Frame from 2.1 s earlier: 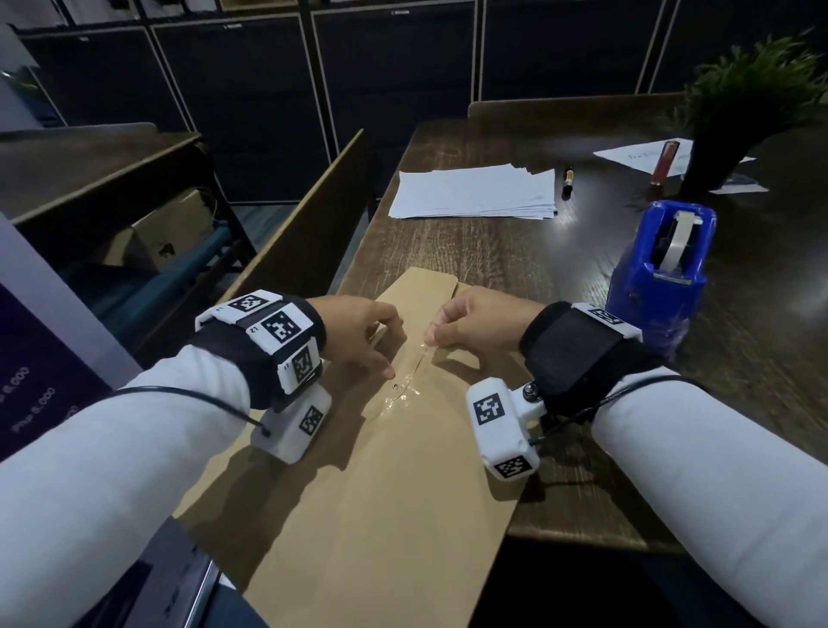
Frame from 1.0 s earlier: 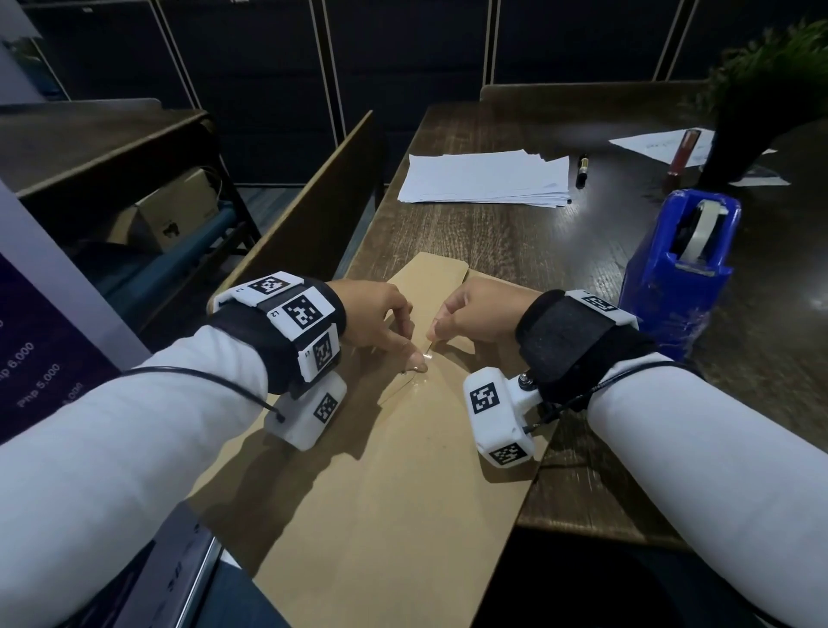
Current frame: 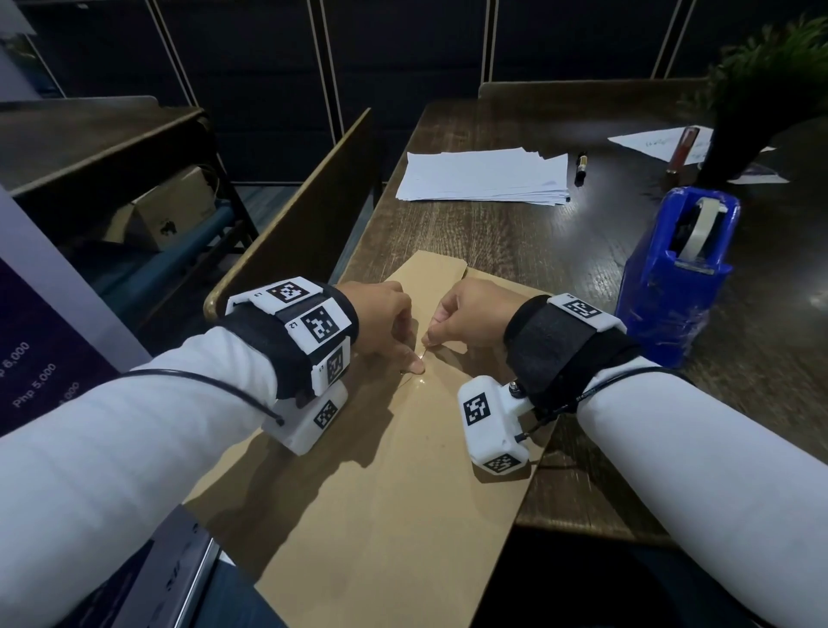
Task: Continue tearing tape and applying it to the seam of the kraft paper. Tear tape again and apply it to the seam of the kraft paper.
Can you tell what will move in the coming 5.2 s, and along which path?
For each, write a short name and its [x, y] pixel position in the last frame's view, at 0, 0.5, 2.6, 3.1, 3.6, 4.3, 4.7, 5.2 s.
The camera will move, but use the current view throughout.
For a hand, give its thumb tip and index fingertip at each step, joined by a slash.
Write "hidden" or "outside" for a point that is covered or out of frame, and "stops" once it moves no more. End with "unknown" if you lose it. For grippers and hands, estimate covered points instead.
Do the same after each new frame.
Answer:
brown kraft paper envelope: [386, 447] [385, 446] [374, 458] [375, 451] [375, 450] [403, 367] stops
left hand: [424, 370]/[404, 335] [425, 370]/[404, 336] [410, 372]/[416, 383] [402, 365]/[430, 371] [395, 351]/[421, 379] [572, 233]/[576, 240] [665, 216]/[661, 247] [707, 243]/[672, 266]

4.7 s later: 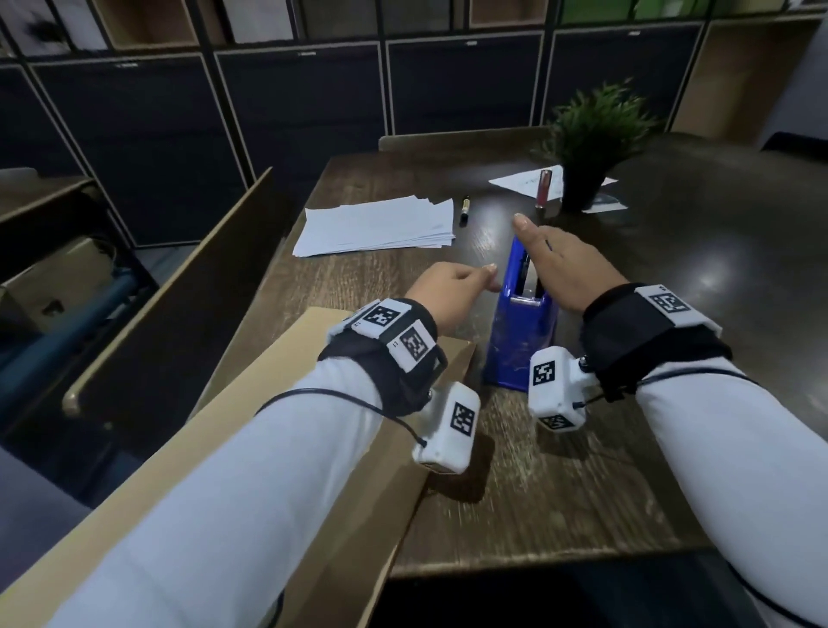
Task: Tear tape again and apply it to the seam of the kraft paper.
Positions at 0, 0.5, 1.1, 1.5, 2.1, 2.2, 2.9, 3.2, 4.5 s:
strip of clear tape: hidden hidden [530, 282] [527, 298] [527, 307] [526, 308] [526, 308] [525, 315] [360, 292]
left hand: [496, 260]/[504, 285] [534, 279]/[518, 299] [529, 270]/[532, 292] [521, 297]/[526, 318] [530, 306]/[538, 330] [530, 306]/[535, 332] [532, 309]/[535, 333] [529, 317]/[528, 344] [327, 324]/[369, 313]
right hand: [516, 217]/[521, 253] [511, 217]/[526, 254] [511, 201]/[527, 269] [521, 201]/[533, 236] [518, 204]/[533, 239] [518, 205]/[531, 240] [515, 210]/[523, 238] [517, 211]/[524, 239] [361, 275]/[363, 280]

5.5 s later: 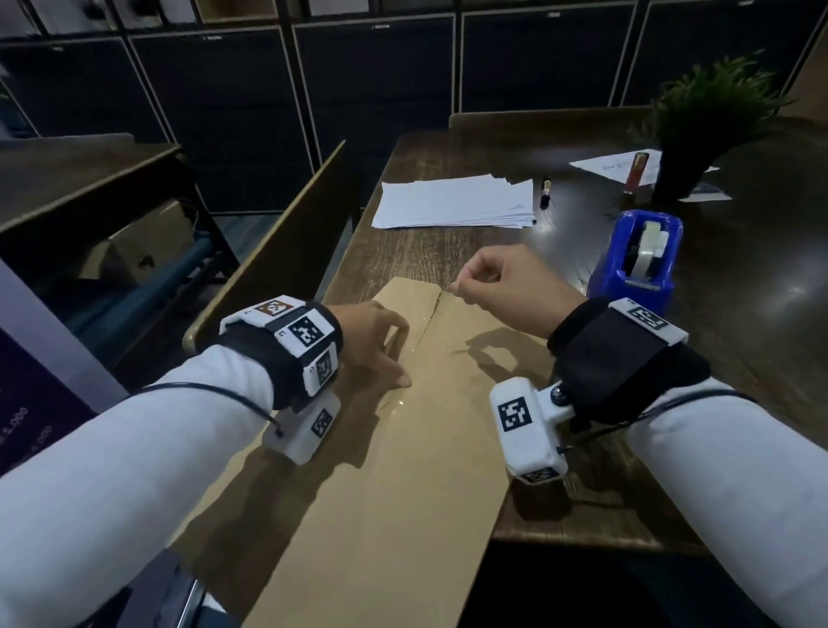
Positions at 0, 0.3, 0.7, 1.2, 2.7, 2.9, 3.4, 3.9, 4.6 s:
strip of clear tape: [437, 311] [421, 341] [409, 356] [407, 355] [410, 355] [410, 354] [411, 357] [410, 354] [410, 363]
left hand: [408, 382]/[405, 331] [400, 398]/[404, 333] [389, 383]/[403, 336] [393, 364]/[405, 342] [408, 375]/[402, 329] [407, 374]/[403, 328] [406, 375]/[403, 328] [398, 371]/[401, 334] [394, 389]/[401, 381]
right hand: [452, 280]/[458, 291] [428, 313]/[438, 322] [414, 333]/[425, 342] [413, 339]/[423, 346] [411, 341]/[424, 346] [412, 343]/[424, 343] [413, 347]/[425, 341] [430, 338]/[427, 327] [465, 406]/[409, 359]

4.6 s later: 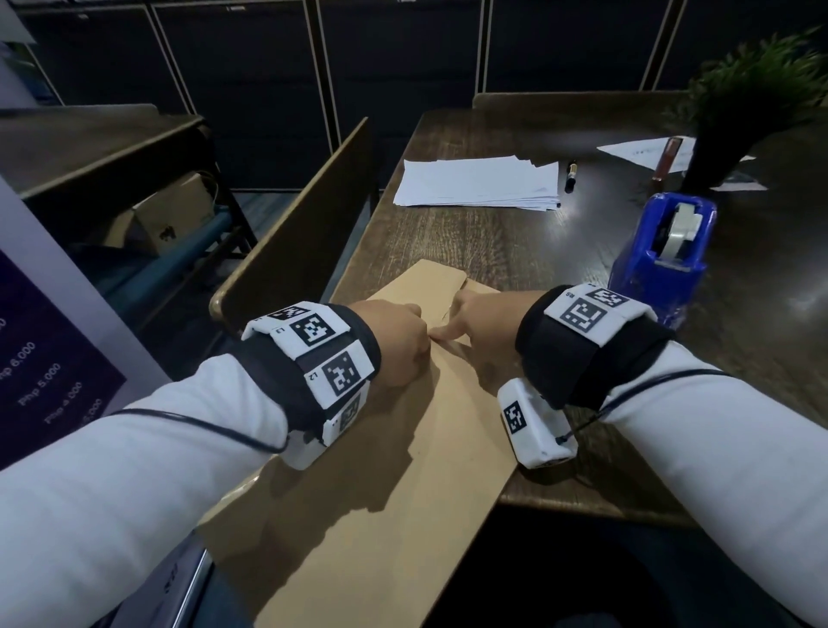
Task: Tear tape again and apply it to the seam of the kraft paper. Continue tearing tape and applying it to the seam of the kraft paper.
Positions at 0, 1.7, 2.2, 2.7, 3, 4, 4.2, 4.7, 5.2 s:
brown kraft paper envelope: [375, 438] [377, 442] [376, 435] [378, 433] [394, 420] [414, 340] stops
strip of clear tape: hidden hidden hidden hidden hidden hidden hidden [676, 245] [677, 266]
left hand: [414, 359]/[420, 353] [410, 359]/[422, 354] [422, 345]/[430, 351] [422, 346]/[412, 344] [406, 307]/[432, 323] [662, 233]/[654, 264] [678, 233]/[663, 262] [703, 234]/[648, 256] [679, 270]/[672, 290]

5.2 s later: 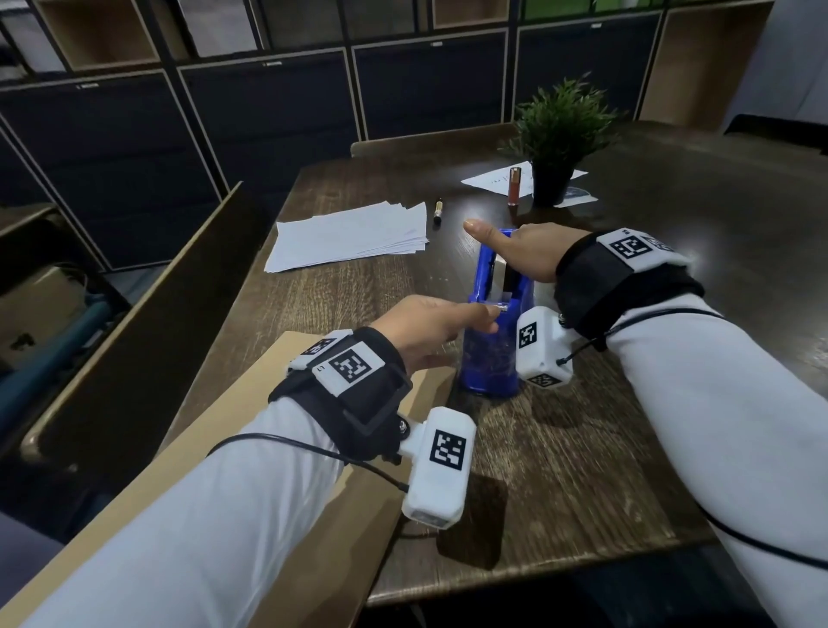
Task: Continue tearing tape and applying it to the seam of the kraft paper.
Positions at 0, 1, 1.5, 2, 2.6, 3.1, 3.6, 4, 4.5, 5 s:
brown kraft paper envelope: [213, 453] [213, 453] [213, 453] [213, 453] [213, 453] [237, 537] [228, 544] stops
strip of clear tape: [493, 308] [481, 339] [367, 300] [322, 305] [293, 304] [308, 359] [308, 386] [310, 389] stops
left hand: [496, 311]/[494, 331] [486, 353]/[467, 364] [371, 310]/[377, 315] [320, 314]/[329, 320] [272, 329]/[297, 314] [281, 408]/[296, 388] [275, 436]/[290, 399] [271, 443]/[280, 403] [264, 439]/[299, 392] [249, 412]/[313, 392]
right hand: [467, 222]/[510, 264] [469, 228]/[512, 264] [418, 249]/[404, 254] [316, 287]/[326, 293] [295, 281]/[298, 288] [323, 330]/[325, 347] [316, 371]/[315, 379] [315, 373]/[314, 378] stops

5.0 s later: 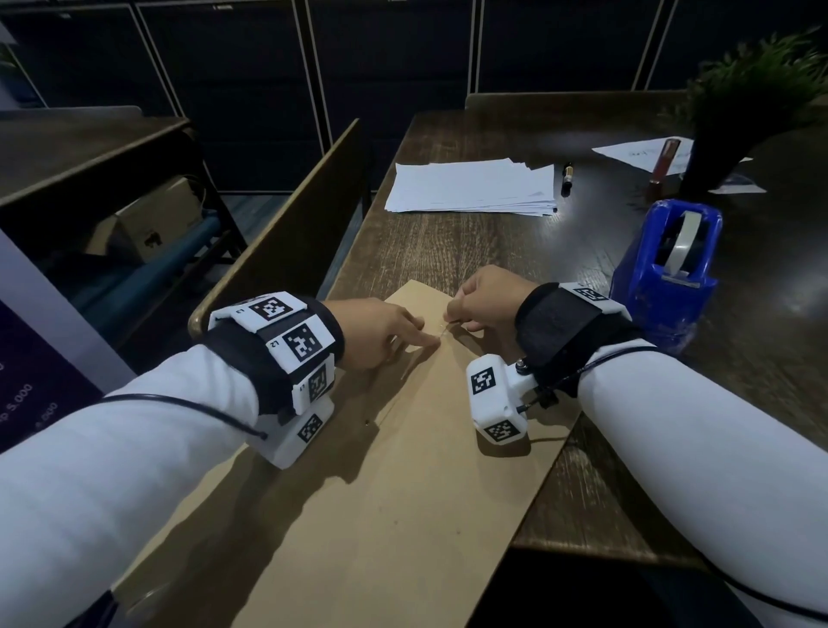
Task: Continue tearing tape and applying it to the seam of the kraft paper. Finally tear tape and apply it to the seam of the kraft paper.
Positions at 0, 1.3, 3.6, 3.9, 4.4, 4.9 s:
brown kraft paper envelope: [369, 453] [368, 456] [366, 451] [355, 383] stops
strip of clear tape: [441, 333] [442, 334] [453, 320] hidden hidden hidden
left hand: [386, 337]/[444, 333] [391, 345]/[439, 344] [437, 353]/[430, 350] [502, 264]/[517, 249] [695, 243]/[645, 276] [691, 264]/[672, 280]
right hand: [442, 314]/[451, 316] [444, 321]/[455, 323] [484, 321]/[478, 308] [571, 221]/[582, 187] [686, 192]/[678, 260] [684, 177]/[688, 234]

